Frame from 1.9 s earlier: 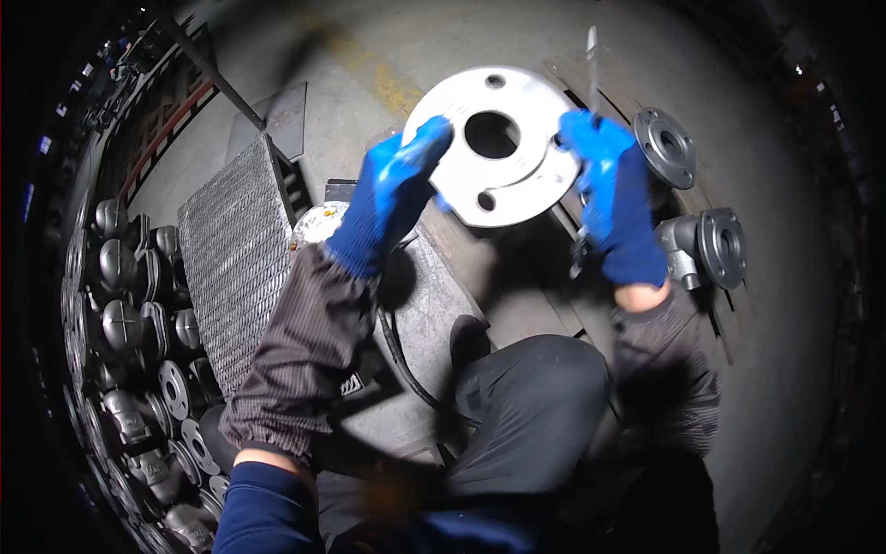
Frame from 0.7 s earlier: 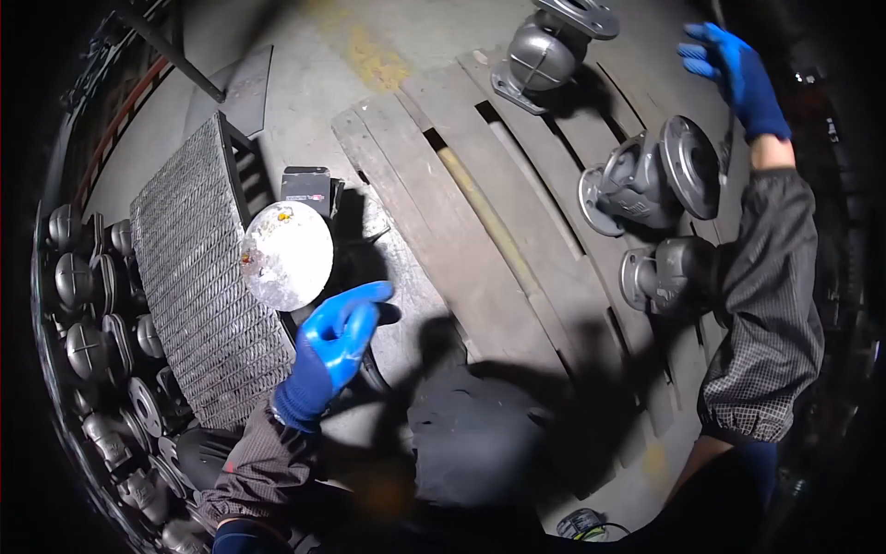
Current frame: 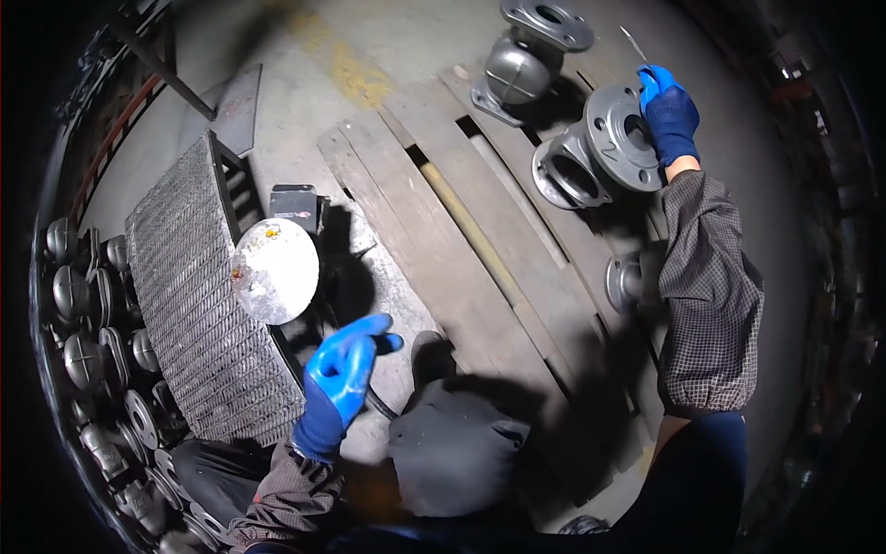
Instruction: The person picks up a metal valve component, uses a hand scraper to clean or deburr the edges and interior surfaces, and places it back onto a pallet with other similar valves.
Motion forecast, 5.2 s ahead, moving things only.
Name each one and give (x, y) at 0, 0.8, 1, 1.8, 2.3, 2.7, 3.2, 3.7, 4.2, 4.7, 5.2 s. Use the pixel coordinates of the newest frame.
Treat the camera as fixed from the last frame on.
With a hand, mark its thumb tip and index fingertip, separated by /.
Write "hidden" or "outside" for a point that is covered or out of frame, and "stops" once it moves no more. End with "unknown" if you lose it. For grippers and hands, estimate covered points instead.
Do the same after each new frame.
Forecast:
cast metal flanged valve body: (644, 284) (644, 284) (644, 284) (640, 221) (629, 234) (635, 231) (642, 227) stops
cast metal flanged valve body: hidden hidden hidden hidden (75, 419) (67, 405) (91, 367) (177, 458) (191, 506) (206, 442) (231, 488)
thin metal hand scraper: (648, 69) (636, 211) (758, 239) (717, 165) (629, 183) (443, 233) (196, 322) (187, 328) (222, 346) (209, 375) (267, 377)
left hand: (367, 346)/(378, 326) (333, 371)/(343, 347) (295, 378)/(305, 353) (296, 403)/(302, 380) (278, 440)/(271, 420) (63, 364)/(54, 372) (76, 347)/(56, 335) (178, 432)/(146, 403) (147, 478)/(134, 445) (160, 417)/(167, 397) (209, 488)/(209, 454)
right hand: (649, 79)/(650, 76) (666, 169)/(647, 155) (753, 227)/(745, 194) (707, 168)/(705, 164) (641, 113)/(642, 97) (365, 177)/(354, 112) (211, 339)/(190, 319) (195, 348)/(194, 333) (201, 354)/(202, 333) (191, 384)/(205, 370) (262, 401)/(278, 379)

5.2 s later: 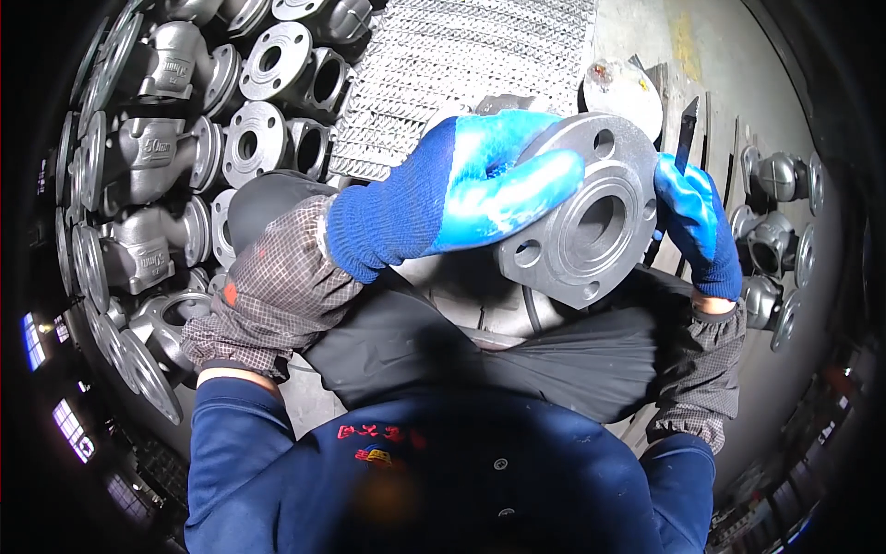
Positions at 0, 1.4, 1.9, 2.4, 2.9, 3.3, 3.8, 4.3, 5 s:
cast metal flanged valve body: (533, 201) (425, 141) (389, 142) (373, 134) (370, 134) (377, 148) (396, 130) (381, 147) (367, 140)
thin metal hand scraper: (678, 166) (540, 160) (541, 190) (520, 133) (512, 129) (505, 185) (508, 161) (500, 193) (495, 176)
left hand: (568, 179)/(576, 148) (403, 206)/(382, 87) (311, 189)/(278, 97) (282, 189)/(256, 120) (285, 184)/(259, 116) (282, 175)/(260, 123) (299, 127)/(280, 74) (289, 130)/(279, 92) (271, 130)/(268, 100)
right hand: (661, 173)/(642, 167) (542, 115)/(508, 105) (550, 140)/(531, 143) (495, 143)/(496, 114) (491, 135)/(492, 105) (493, 149)/(490, 132) (494, 141)/(506, 101) (481, 145)/(484, 121) (489, 132)/(487, 117)

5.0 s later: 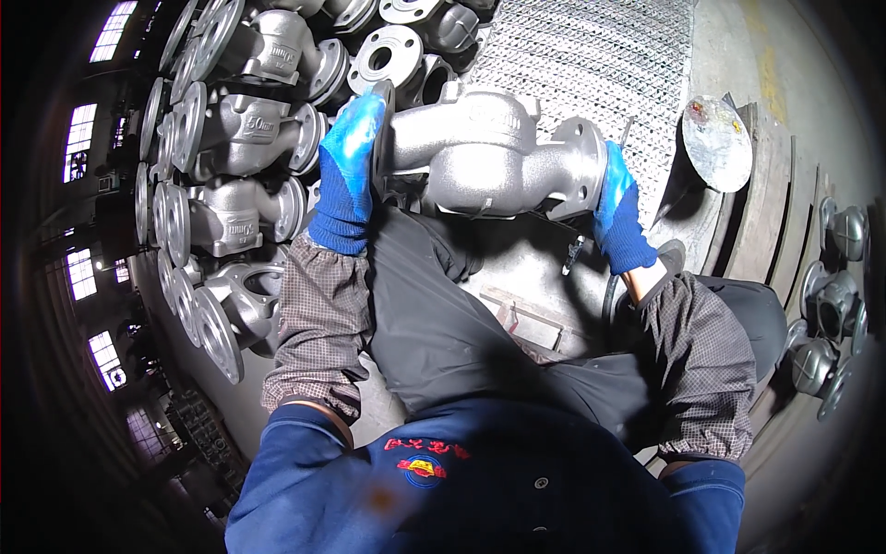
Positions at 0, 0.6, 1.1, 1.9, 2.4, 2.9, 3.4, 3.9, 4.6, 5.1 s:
cast metal flanged valve body: (482, 152) (535, 137) (505, 158) (516, 156) (535, 157) (516, 155) (527, 151) (537, 143) (553, 156) (550, 163)
thin metal hand scraper: (595, 205) (613, 199) (608, 221) (626, 217) (640, 197) (688, 181) (706, 225) (683, 208) (649, 180) (630, 194)
left hand: (388, 128)/(388, 100) (493, 156)/(460, 61) (415, 144)/(399, 93) (423, 125)/(400, 82) (489, 180)/(445, 83) (489, 180)/(437, 85) (471, 151)/(431, 73) (460, 115)/(433, 48) (483, 120)/(483, 81) (503, 117)/(503, 107)
right hand: (594, 161)/(592, 146) (607, 167)/(624, 143) (616, 155)/(601, 151) (622, 185)/(619, 157) (605, 140)/(636, 131) (690, 177)/(676, 171) (701, 181)/(692, 172) (676, 159)/(651, 148) (642, 173)/(633, 163) (598, 189)/(609, 143)

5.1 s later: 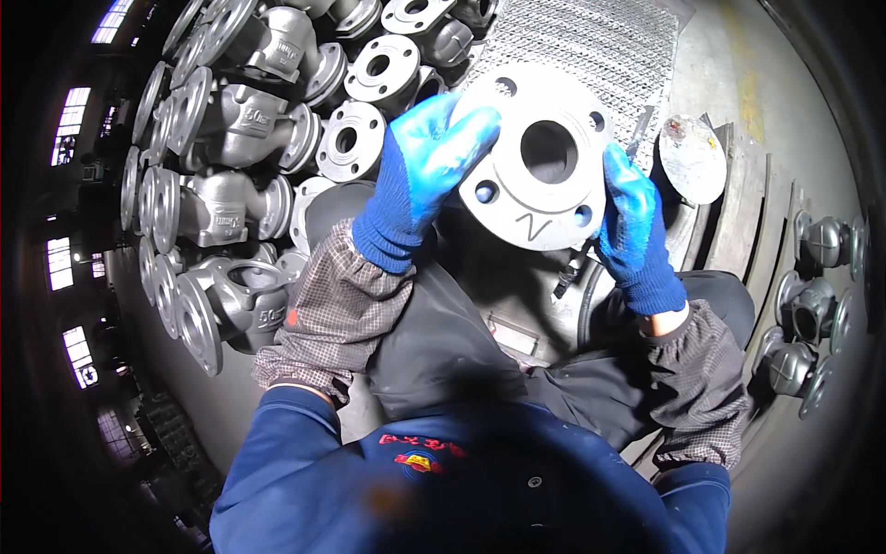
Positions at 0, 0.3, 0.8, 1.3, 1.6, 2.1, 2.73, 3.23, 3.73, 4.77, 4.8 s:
cast metal flanged valve body: (533, 166) (519, 166) (547, 174) (540, 180) (501, 188) (516, 183) (514, 193) (490, 199) (497, 190) (515, 170) (520, 168)
thin metal hand scraper: (606, 198) (689, 157) (667, 193) (657, 186) (583, 280) (594, 261) (591, 282) (582, 272) (594, 276) (605, 260) (609, 259)
left hand: (494, 120)/(493, 113) (551, 122)/(544, 121) (435, 109)/(443, 110) (459, 138)/(465, 130) (428, 153)/(419, 114) (453, 154)/(429, 96) (458, 155)/(444, 102) (433, 143)/(416, 102) (432, 118)/(422, 87) (434, 130)/(423, 99) (436, 132)/(426, 101)
right hand: (577, 194)/(588, 151) (657, 150)/(652, 117) (655, 177)/(653, 156) (638, 179)/(628, 171) (572, 221)/(582, 193) (596, 211)/(607, 181) (574, 228)/(585, 194) (583, 242)/(581, 221) (560, 244)/(580, 209) (598, 186)/(609, 157) (603, 186)/(617, 156)

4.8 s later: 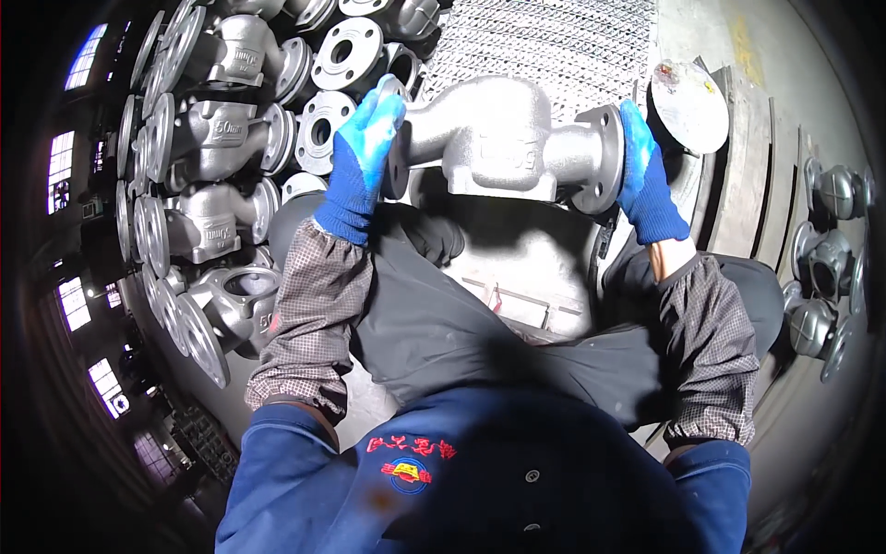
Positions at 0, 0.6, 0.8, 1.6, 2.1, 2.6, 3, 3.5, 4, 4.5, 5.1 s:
cast metal flanged valve body: (498, 136) (520, 137) (515, 133) (510, 126) (515, 129) (515, 131) (529, 134) (522, 134) (509, 139) stops
thin metal hand scraper: (609, 222) (631, 185) (686, 123) (751, 200) (710, 197) (729, 204) (782, 182) (713, 197) (694, 184) (697, 204) (702, 190)
left hand: (401, 112)/(390, 82) (429, 99)/(431, 91) (428, 88)/(434, 94) (440, 153)/(439, 94) (455, 136)/(436, 86) (450, 112)/(446, 93) (443, 99)/(446, 92) (447, 95)/(444, 85) (427, 123)/(420, 85) stops
right hand: (593, 143)/(605, 110) (624, 154)/(622, 118) (674, 120)/(671, 95) (753, 202)/(737, 169) (704, 200)/(708, 174) (730, 197)/(718, 176) (785, 153)/(779, 129) (705, 191)/(716, 170) (688, 202)/(696, 169) (696, 214)/(705, 184) (699, 198)/(707, 171)

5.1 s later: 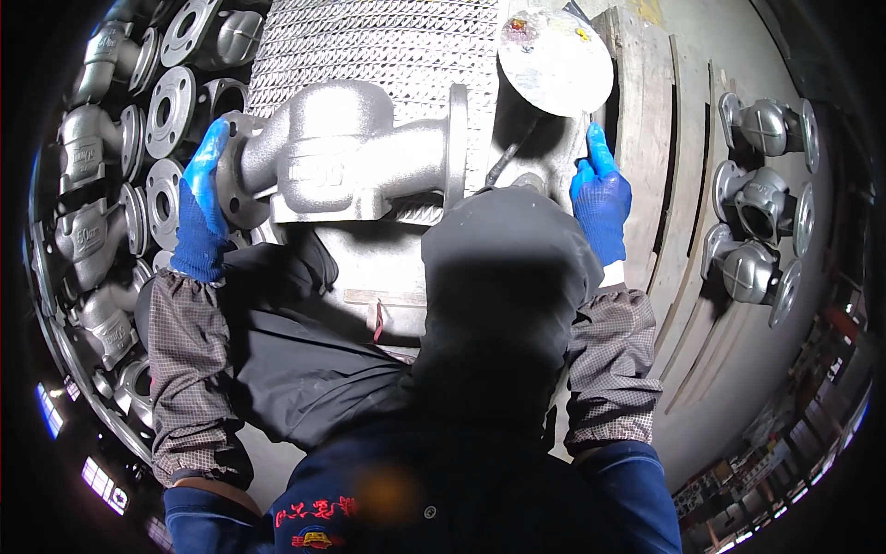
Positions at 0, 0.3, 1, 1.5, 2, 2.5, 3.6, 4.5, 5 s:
cast metal flanged valve body: (339, 152) (338, 152) (339, 150) (340, 151) (335, 161) (331, 168) stops
thin metal hand scraper: (588, 152) (590, 150) (587, 168) (583, 151) (590, 191) (585, 200) (571, 216) (559, 211) (550, 217)
left hand: (245, 165)/(224, 122) (227, 154)/(221, 125) (227, 144)/(228, 121) (249, 173)/(232, 123) (242, 172)/(229, 130) (236, 175)/(220, 127) (232, 169)/(222, 130) (229, 166)/(221, 128) (237, 175)/(225, 125)
right hand: (585, 161)/(592, 129) (587, 162)/(596, 126) (595, 171)/(597, 135) (571, 175)/(584, 139) (573, 171)/(569, 184) (582, 188)/(599, 176) (574, 199)/(582, 193) (555, 210)/(568, 193) (553, 218)/(545, 203)

